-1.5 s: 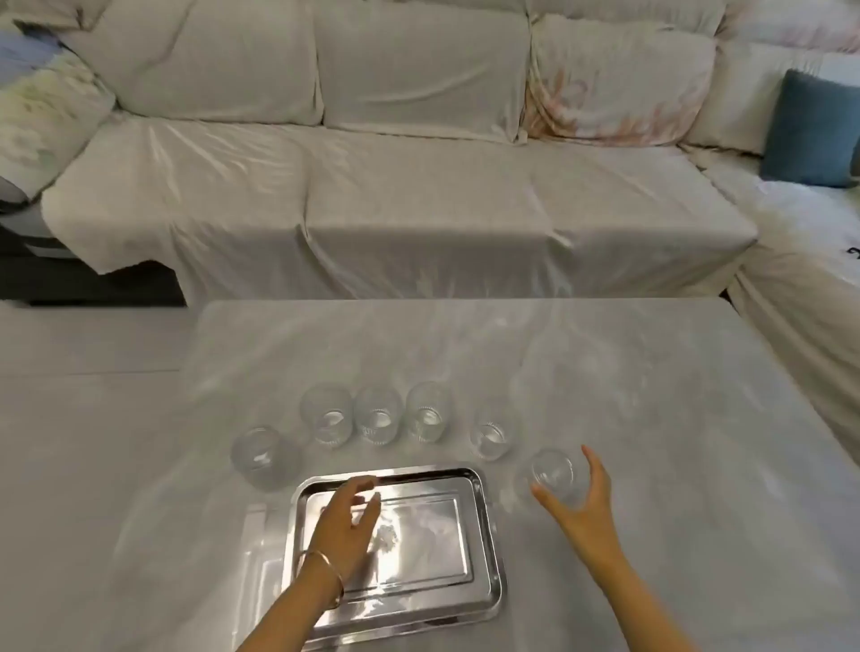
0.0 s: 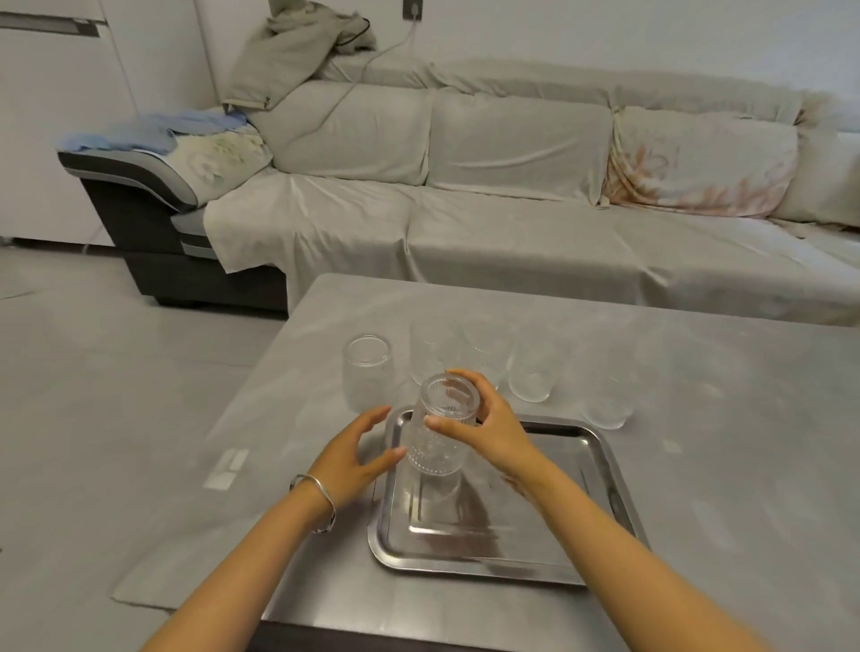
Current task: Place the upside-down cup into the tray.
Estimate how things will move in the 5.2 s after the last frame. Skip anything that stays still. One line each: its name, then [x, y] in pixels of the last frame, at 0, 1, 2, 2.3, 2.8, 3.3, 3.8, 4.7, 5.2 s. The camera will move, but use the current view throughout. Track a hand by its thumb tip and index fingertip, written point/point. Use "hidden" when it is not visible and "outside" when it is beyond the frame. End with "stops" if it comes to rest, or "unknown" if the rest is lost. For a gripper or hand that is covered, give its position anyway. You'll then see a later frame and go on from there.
clear ribbed glass cup: [368, 372] [368, 372] [469, 323] [516, 352] [527, 416] [503, 435] stops
clear ribbed glass cup: [613, 393] [613, 393] [613, 393] [613, 393] [613, 393] [613, 393] [613, 393] [613, 393] [579, 334]
left hand: [410, 448]/[397, 404] [374, 379]/[336, 343] [480, 300]/[472, 266] [538, 328]/[531, 291] [447, 399]/[434, 368] [444, 398]/[441, 381] [447, 396]/[444, 380] [504, 348]/[502, 341] [551, 349]/[547, 334]
right hand: [423, 425]/[442, 373] [451, 388]/[451, 361] [464, 341]/[471, 291] [502, 372]/[511, 315] [509, 433]/[534, 381] [485, 456]/[514, 396] [479, 459]/[508, 398] [594, 380]/[625, 339] [635, 328]/[643, 282]

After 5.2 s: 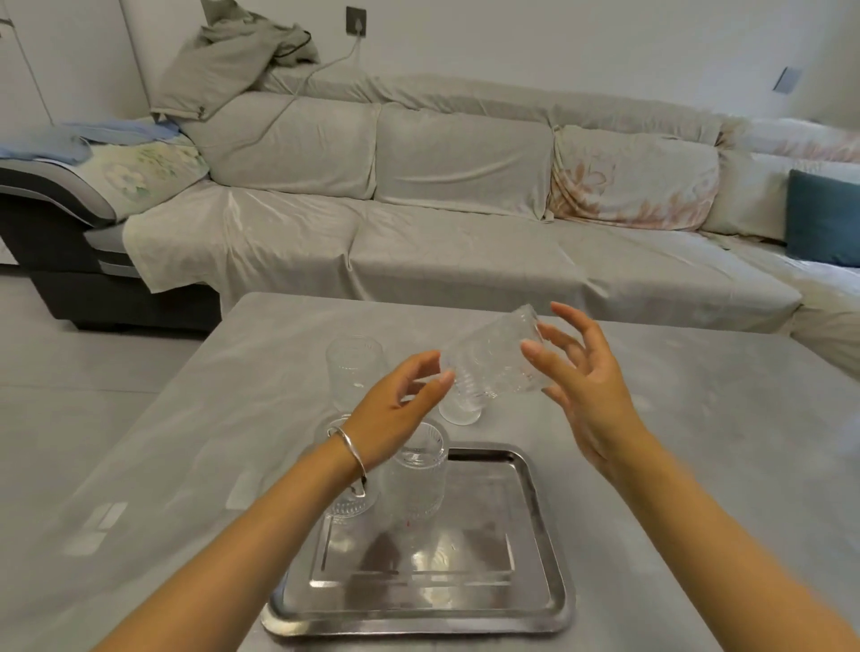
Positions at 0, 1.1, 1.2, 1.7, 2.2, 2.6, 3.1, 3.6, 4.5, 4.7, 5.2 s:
clear ribbed glass cup: [494, 355] [516, 419] [522, 423] [494, 463] [490, 467] stops
clear ribbed glass cup: [462, 394] [462, 394] [462, 394] [462, 394] [462, 394] [462, 394] [462, 394] [464, 384] [429, 289] [397, 311] [344, 454]
left hand: [450, 376]/[455, 357] [426, 400]/[416, 361] [415, 434]/[402, 390] [415, 478]/[405, 411] [422, 474]/[410, 410] [423, 476]/[411, 411] [398, 401]/[384, 363] [384, 355]/[372, 333] [400, 276]/[424, 294] [349, 282]/[379, 298] [313, 430]/[320, 389]
right hand: [530, 352]/[546, 301] [495, 446]/[512, 393] [503, 451]/[524, 395] [472, 491]/[497, 433] [465, 496]/[494, 436] [462, 496]/[494, 435] [485, 391]/[505, 350] [440, 373]/[469, 336] [458, 269]/[473, 246] [425, 310]/[434, 277] [337, 481]/[340, 436]

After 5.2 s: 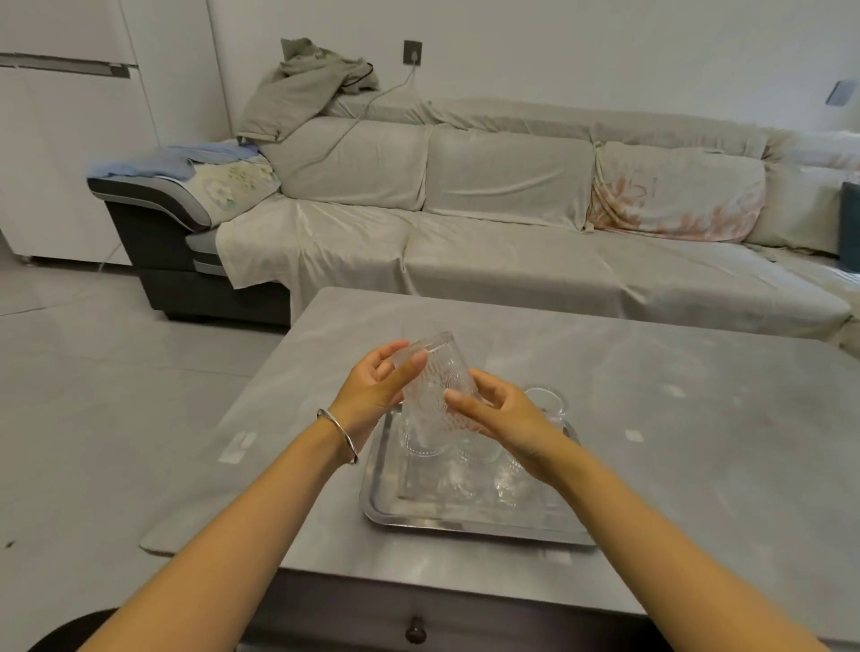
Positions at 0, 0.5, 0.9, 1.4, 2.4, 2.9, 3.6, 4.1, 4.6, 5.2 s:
clear ribbed glass cup: [437, 387] [421, 455] [421, 463] stops
clear ribbed glass cup: [468, 356] [468, 356] [468, 356] [468, 356] [468, 356] [468, 353] [475, 284] [488, 352] [518, 407] [500, 461]
left hand: [424, 359]/[417, 342] [421, 443]/[420, 407] [420, 458]/[414, 414] [418, 456]/[413, 413] [426, 333]/[398, 317] [425, 337]/[402, 314] [446, 276]/[459, 287] [485, 337]/[473, 306] [461, 362]/[450, 336] [448, 428]/[439, 391]
right hand: [441, 393]/[435, 372] [418, 485]/[434, 431] [418, 490]/[435, 437] [422, 489]/[437, 434] [466, 342]/[482, 310] [454, 348]/[472, 316] [503, 274]/[512, 252] [479, 372]/[475, 335] [509, 420]/[522, 373] [480, 484]/[505, 419]

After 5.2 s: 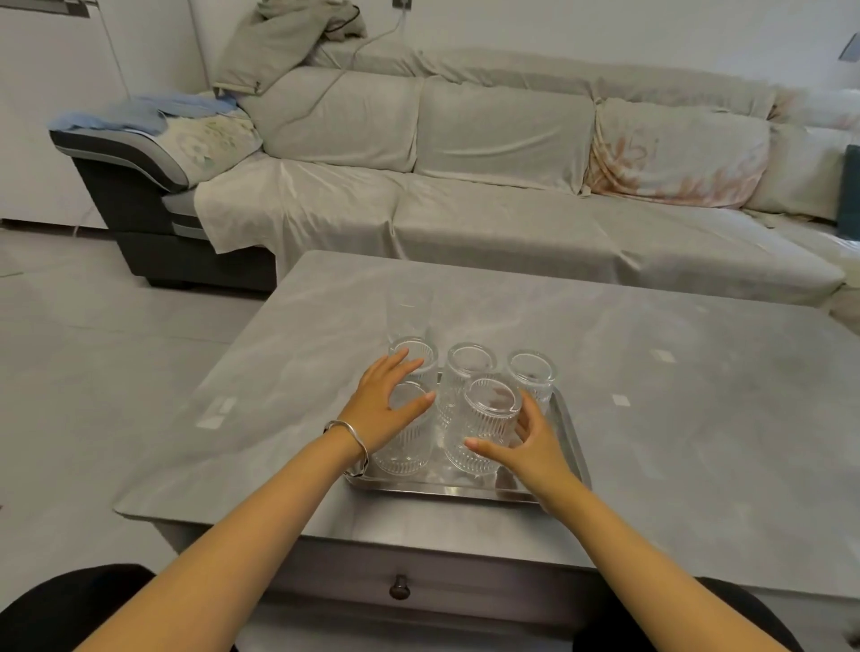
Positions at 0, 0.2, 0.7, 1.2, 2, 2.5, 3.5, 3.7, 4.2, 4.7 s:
clear ribbed glass cup: [484, 425] [473, 430] stops
clear ribbed glass cup: [410, 313] [410, 313] [410, 313] [410, 313] [410, 313] [406, 308] [518, 278] [584, 330] [557, 424] [536, 438]
left hand: [432, 392]/[423, 355] [432, 392]/[423, 355] [433, 392]/[424, 355] [428, 384]/[421, 350] [422, 301]/[396, 273] [425, 299]/[388, 272] [480, 263]/[468, 262] [477, 334]/[459, 309] [474, 391]/[460, 352] [474, 393]/[460, 353]
right hand: [462, 447]/[491, 383] [453, 450]/[482, 389] [447, 454]/[476, 394] [455, 437]/[480, 377] [458, 324]/[461, 308] [454, 334]/[456, 317] [552, 267]/[551, 250] [593, 302]/[597, 266] [544, 414]/[571, 364] [517, 433]/[545, 379]

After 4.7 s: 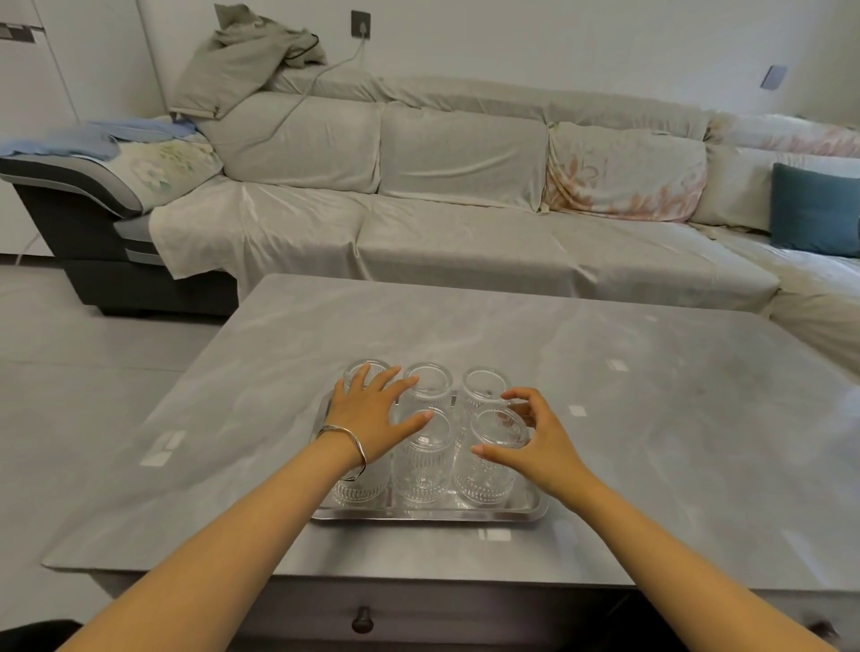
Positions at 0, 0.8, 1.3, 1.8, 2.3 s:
left hand: [428, 413]/[415, 373] [402, 401]/[383, 350] [402, 404]/[376, 364] [410, 468]/[414, 392] [410, 454]/[412, 393]
right hand: [470, 451]/[497, 396] [460, 426]/[484, 368] [459, 416]/[483, 370] [441, 459]/[433, 400] [437, 458]/[434, 400]

